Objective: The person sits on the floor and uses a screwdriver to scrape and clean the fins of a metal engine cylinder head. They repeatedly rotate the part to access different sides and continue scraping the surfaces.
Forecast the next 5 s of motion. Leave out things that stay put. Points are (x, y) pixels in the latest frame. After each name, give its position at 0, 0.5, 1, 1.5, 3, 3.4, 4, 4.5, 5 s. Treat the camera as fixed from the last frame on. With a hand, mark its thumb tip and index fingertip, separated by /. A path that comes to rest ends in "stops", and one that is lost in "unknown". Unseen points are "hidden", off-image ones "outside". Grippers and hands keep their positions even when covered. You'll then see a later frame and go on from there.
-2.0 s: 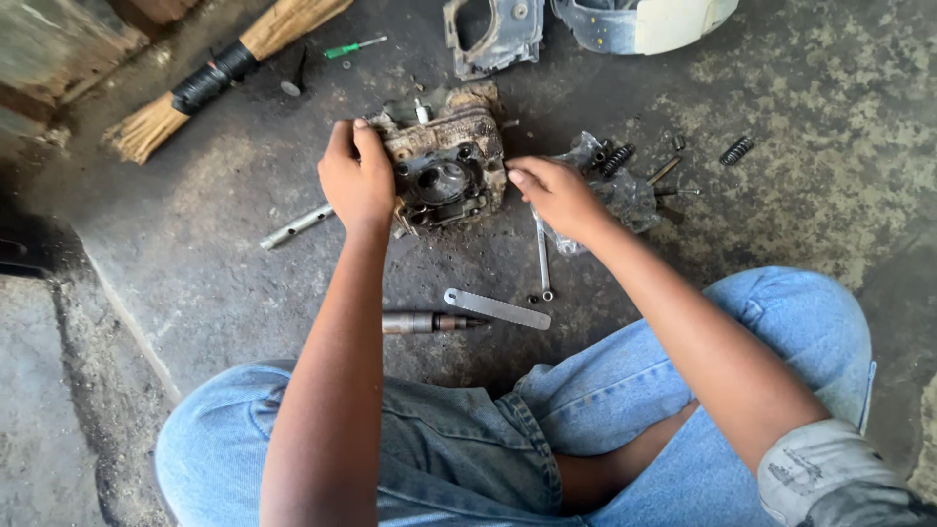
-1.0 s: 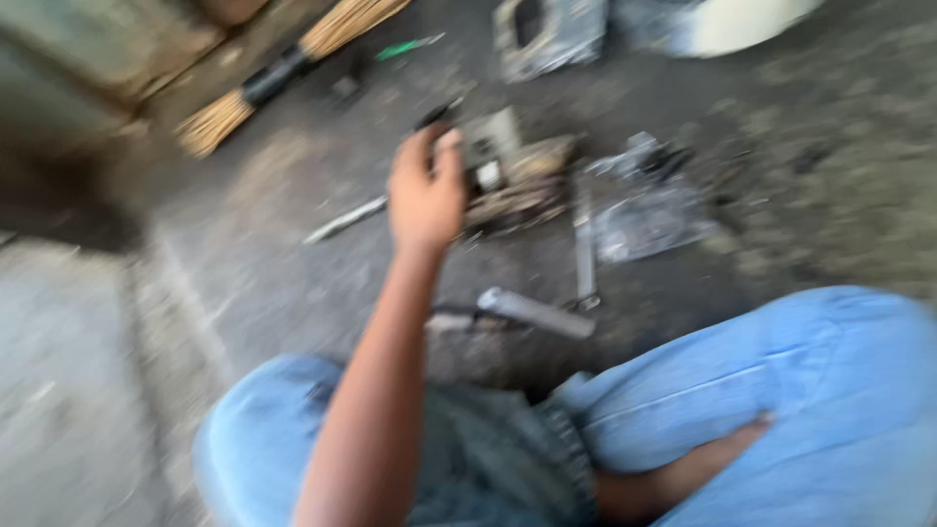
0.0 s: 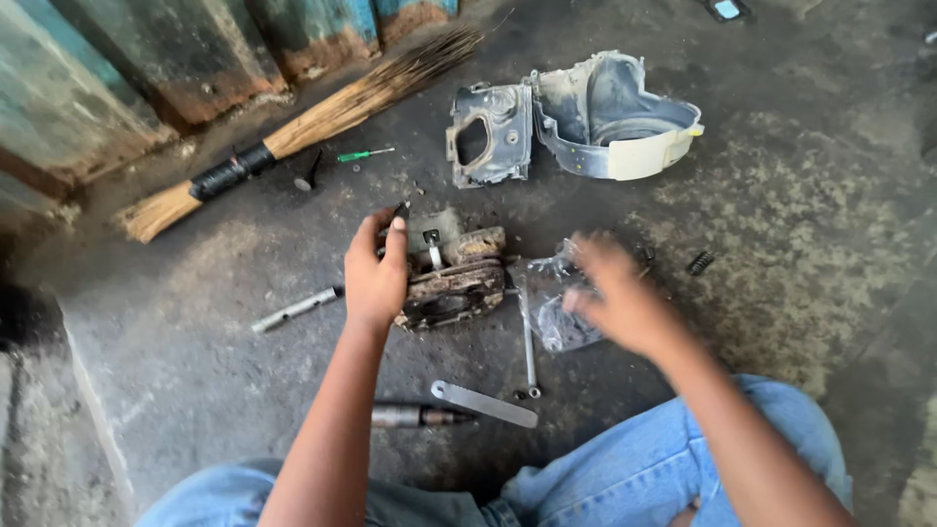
dirty finned metal cylinder head: (447, 272) (449, 271) (452, 274) (466, 283) (458, 269) (460, 283) (457, 275) stops
small green-handled screwdriver: (365, 154) (365, 154) (365, 154) (365, 154) (603, 244) (569, 264) (550, 261) (533, 267) (561, 252)
crumpled clear plastic bag: (565, 305) (664, 215) (682, 229) (698, 236) stops
left hand: (396, 222)/(393, 213) (397, 216)/(394, 211) (397, 228)/(393, 214) (423, 267)/(376, 249) (404, 251)/(368, 234) (405, 247)/(397, 236) (405, 245)/(394, 235) (408, 246)/(396, 236) (400, 242)/(394, 234)
right hand: (569, 298)/(578, 238) (711, 207)/(700, 188) (703, 238)/(702, 217) (550, 257)/(542, 232) (606, 228)/(621, 216) (575, 269)/(579, 260) (561, 258)/(546, 253) (538, 269)/(528, 264) (572, 254)/(566, 250)

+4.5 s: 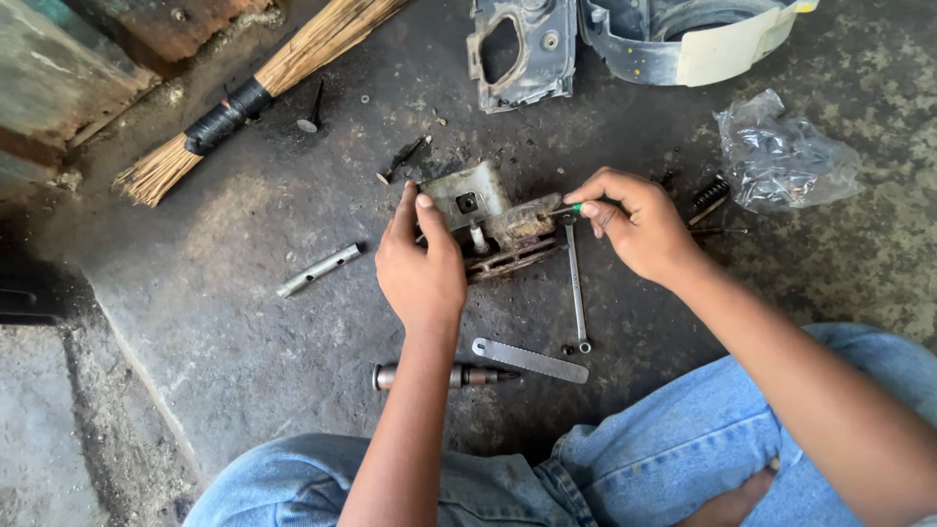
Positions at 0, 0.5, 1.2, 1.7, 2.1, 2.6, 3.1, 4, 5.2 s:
small green-handled screwdriver: (577, 208) (616, 192) (601, 200) (590, 212) (654, 196) (615, 151) (604, 185) (621, 180) (607, 191)
left hand: (423, 197)/(408, 182) (412, 193)/(405, 179) (401, 195)/(407, 174) (394, 195)/(404, 179) (395, 190)/(404, 176) (396, 189)/(406, 178) (401, 187)/(411, 174) (405, 189)/(424, 195) (402, 190)/(423, 205)
right hand: (584, 209)/(571, 204) (628, 190)/(620, 185) (610, 192)/(606, 190) (601, 209)/(596, 204) (645, 198)/(661, 185) (691, 59)/(657, 106) (693, 124)/(679, 163) (735, 129)/(722, 170) (801, 111)/(707, 176)

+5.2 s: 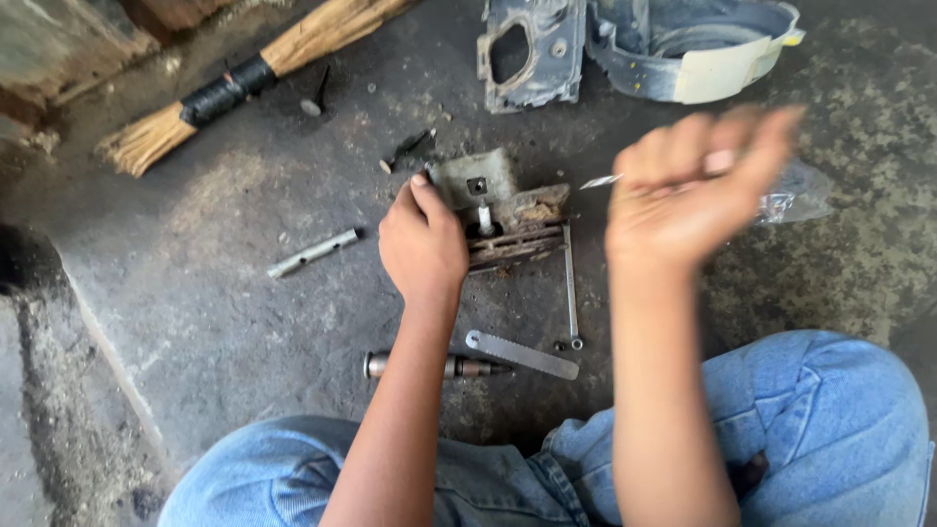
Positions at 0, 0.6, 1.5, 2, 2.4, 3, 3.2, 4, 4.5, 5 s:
small green-handled screwdriver: (637, 174) (649, 168) (670, 158) (601, 184) (575, 197) (588, 197) (591, 193) (605, 179) (590, 190) (571, 198)
right hand: (792, 123)/(711, 176) (651, 121)/(608, 181) (788, 114)/(701, 181) (660, 118)/(620, 182) (681, 122)/(635, 180) (693, 129)/(651, 199) (654, 136)/(639, 179) (704, 120)/(665, 179) (686, 138)/(649, 196) (608, 132)/(584, 195)

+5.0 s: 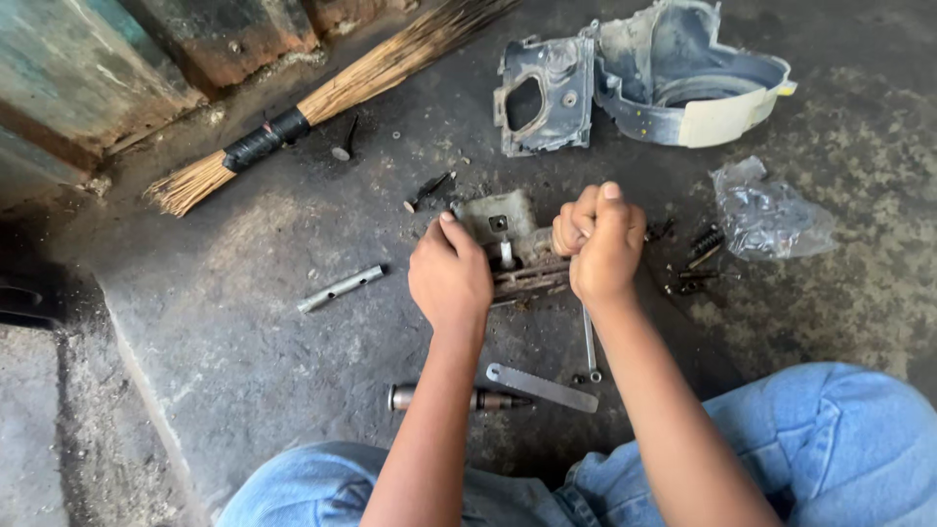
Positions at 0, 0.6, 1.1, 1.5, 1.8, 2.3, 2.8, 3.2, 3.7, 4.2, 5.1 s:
small green-handled screwdriver: (583, 234) (631, 206) (606, 219) (587, 229) (614, 220) (567, 231) (597, 213) (684, 163) (623, 205) (595, 228) (620, 217)
left hand: (445, 214)/(456, 233) (441, 215)/(451, 232) (442, 215)/(452, 232) (443, 214)/(452, 228) (440, 212)/(448, 225) (447, 211)/(455, 224) (444, 210)/(450, 223) (445, 211)/(454, 222) (442, 214)/(444, 220) (443, 213)/(448, 228) (442, 213)/(443, 218)
right hand: (615, 175)/(595, 231) (694, 152)/(650, 209) (612, 182)/(601, 228) (633, 179)/(603, 230) (663, 181)/(623, 234) (609, 187)/(591, 238) (656, 168)/(622, 223) (767, 103)/(711, 175) (700, 121)/(670, 193) (638, 183)/(641, 224) (697, 160)/(663, 217)

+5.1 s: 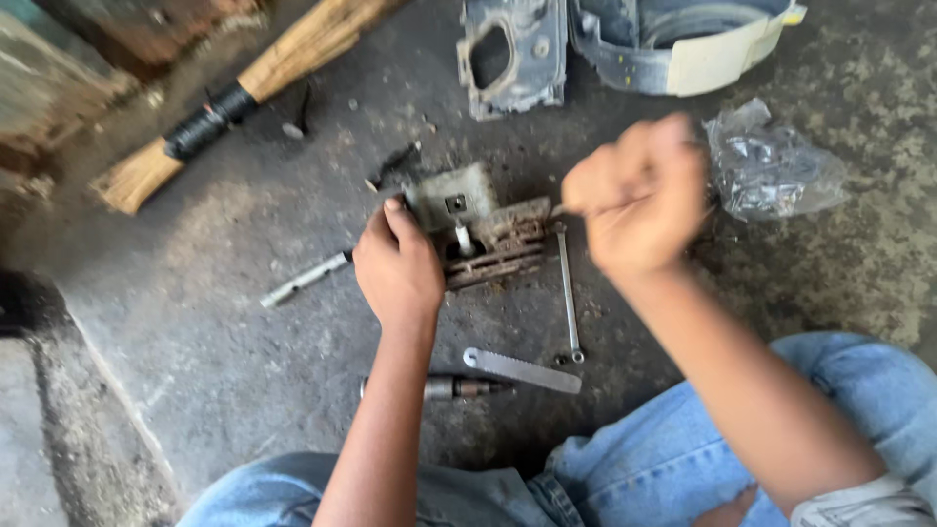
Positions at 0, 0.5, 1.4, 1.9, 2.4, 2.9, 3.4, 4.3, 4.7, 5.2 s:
small green-handled screwdriver: (593, 202) (584, 220) (590, 208) (593, 202) (591, 214) (589, 238) (574, 239) (577, 248) (578, 252) (570, 240)
right hand: (685, 129)/(646, 199) (660, 166)/(644, 227) (594, 160)/(599, 214) (655, 135)/(632, 187) (603, 165)/(600, 200) (578, 227)/(602, 241) (563, 207)/(571, 244) (533, 232)/(577, 257) (571, 227)/(578, 253) (574, 198)/(570, 234)

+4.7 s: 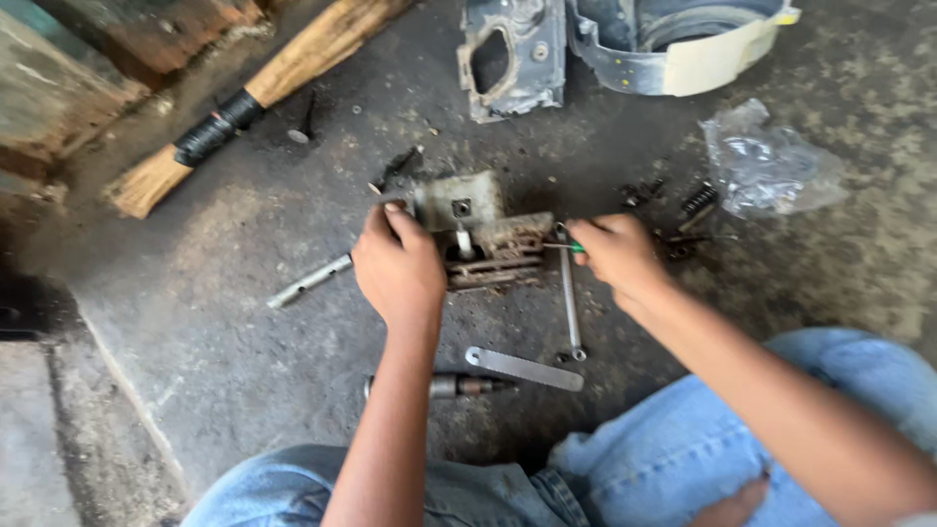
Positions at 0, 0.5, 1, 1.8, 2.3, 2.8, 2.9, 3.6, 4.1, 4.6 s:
small green-handled screwdriver: (577, 247) (569, 237) (558, 244) (555, 242) (549, 244) (548, 239) (547, 238) (545, 231) (573, 232) (584, 206)
left hand: (393, 207)/(402, 210) (392, 208)/(396, 209) (391, 204)/(398, 208) (388, 207)/(397, 210) (388, 205)/(402, 210) (385, 205)/(396, 212) (384, 202)/(394, 208) (384, 202)/(395, 214) (388, 201)/(400, 215) (402, 224)/(382, 231)
right hand: (570, 223)/(576, 249) (571, 195)/(569, 230) (558, 210)/(565, 226) (566, 202)/(567, 225) (565, 212)/(564, 218) (513, 205)/(532, 213) (488, 218)/(508, 223) (555, 190)/(559, 212) (600, 191)/(585, 223) (603, 209)/(593, 203)

